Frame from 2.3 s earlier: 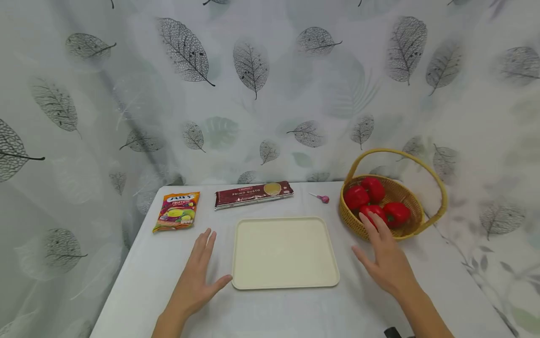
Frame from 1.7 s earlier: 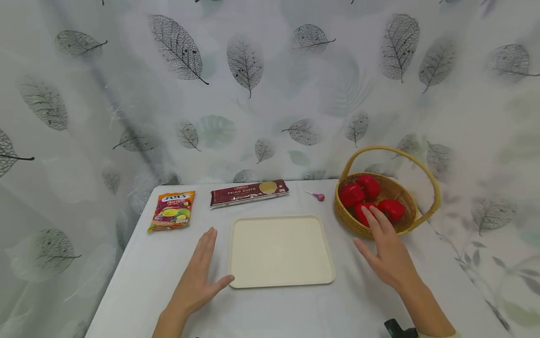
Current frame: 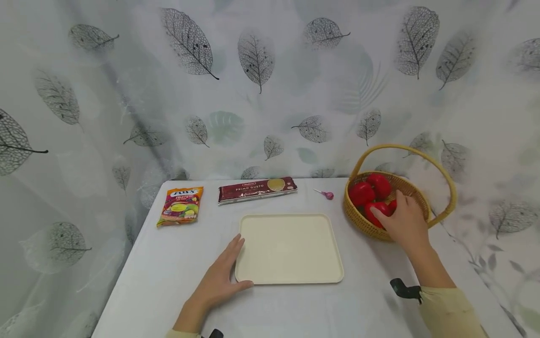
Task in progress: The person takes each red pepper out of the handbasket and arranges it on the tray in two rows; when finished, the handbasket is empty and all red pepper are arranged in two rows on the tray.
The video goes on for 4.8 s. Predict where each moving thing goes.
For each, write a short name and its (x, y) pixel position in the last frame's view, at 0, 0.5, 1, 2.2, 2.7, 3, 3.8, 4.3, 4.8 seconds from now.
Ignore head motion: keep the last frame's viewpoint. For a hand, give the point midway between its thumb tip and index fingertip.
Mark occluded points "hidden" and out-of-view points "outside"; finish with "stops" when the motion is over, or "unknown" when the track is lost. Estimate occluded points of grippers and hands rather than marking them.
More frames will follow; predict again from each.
red bell pepper: (377, 212) (378, 211) (377, 210) (381, 211) (381, 209) (381, 207) (381, 204) (378, 200) (367, 196)
right hand: (387, 201) (385, 206) (381, 212) (384, 212) (386, 211) (387, 209) (388, 206) (384, 203) (374, 200)

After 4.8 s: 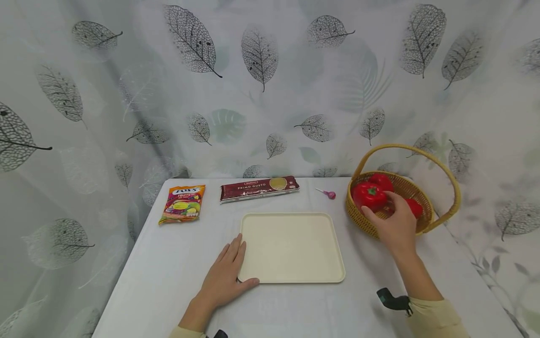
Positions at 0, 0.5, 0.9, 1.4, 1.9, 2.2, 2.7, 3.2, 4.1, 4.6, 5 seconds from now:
red bell pepper: (370, 196) (353, 196) (337, 201) (319, 204) (304, 206) (296, 207) (283, 210) (271, 211) (260, 213) stops
right hand: (377, 200) (360, 200) (344, 204) (325, 207) (309, 209) (301, 210) (289, 213) (277, 213) (268, 211) (266, 214) (264, 215)

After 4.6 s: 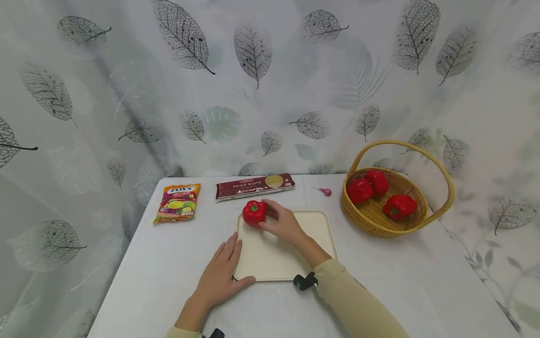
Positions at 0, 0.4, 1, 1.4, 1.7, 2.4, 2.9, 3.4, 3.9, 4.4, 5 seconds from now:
right hand: (261, 212) (260, 214) (262, 212) (261, 212) (262, 211) (273, 210) (281, 206) (298, 199) (314, 191) (328, 188) (346, 184)

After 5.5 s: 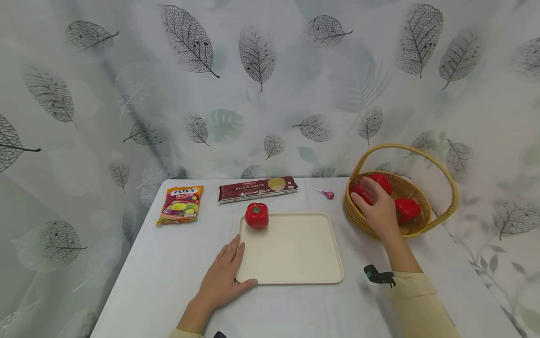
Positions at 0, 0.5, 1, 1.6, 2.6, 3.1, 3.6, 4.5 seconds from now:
right hand: (359, 186) (368, 188) (376, 188) (378, 192) (372, 192) stops

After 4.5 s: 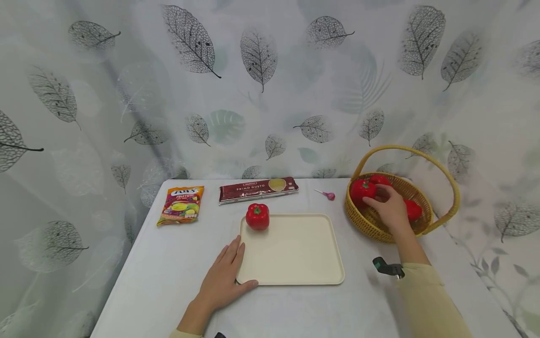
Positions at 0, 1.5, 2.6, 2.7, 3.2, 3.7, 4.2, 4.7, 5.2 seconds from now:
red bell pepper: (363, 193) (346, 193) (327, 202) (326, 203) (319, 208) (314, 212) (310, 217) stops
right hand: (372, 190) (356, 192) (337, 201) (336, 202) (328, 206) (322, 211) (318, 216) stops

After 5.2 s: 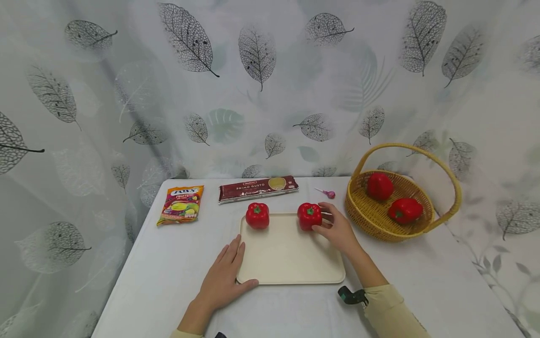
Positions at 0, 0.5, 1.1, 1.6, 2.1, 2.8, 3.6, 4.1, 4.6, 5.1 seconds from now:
red bell pepper: (406, 210) (406, 210) (406, 210) (406, 210) (406, 210) (406, 210) (396, 211) (389, 211) (385, 211) (378, 204)
right hand: (318, 215) (318, 214) (326, 209) (337, 203) (352, 198) (386, 193) (399, 207) (398, 208) (391, 210) (384, 204)

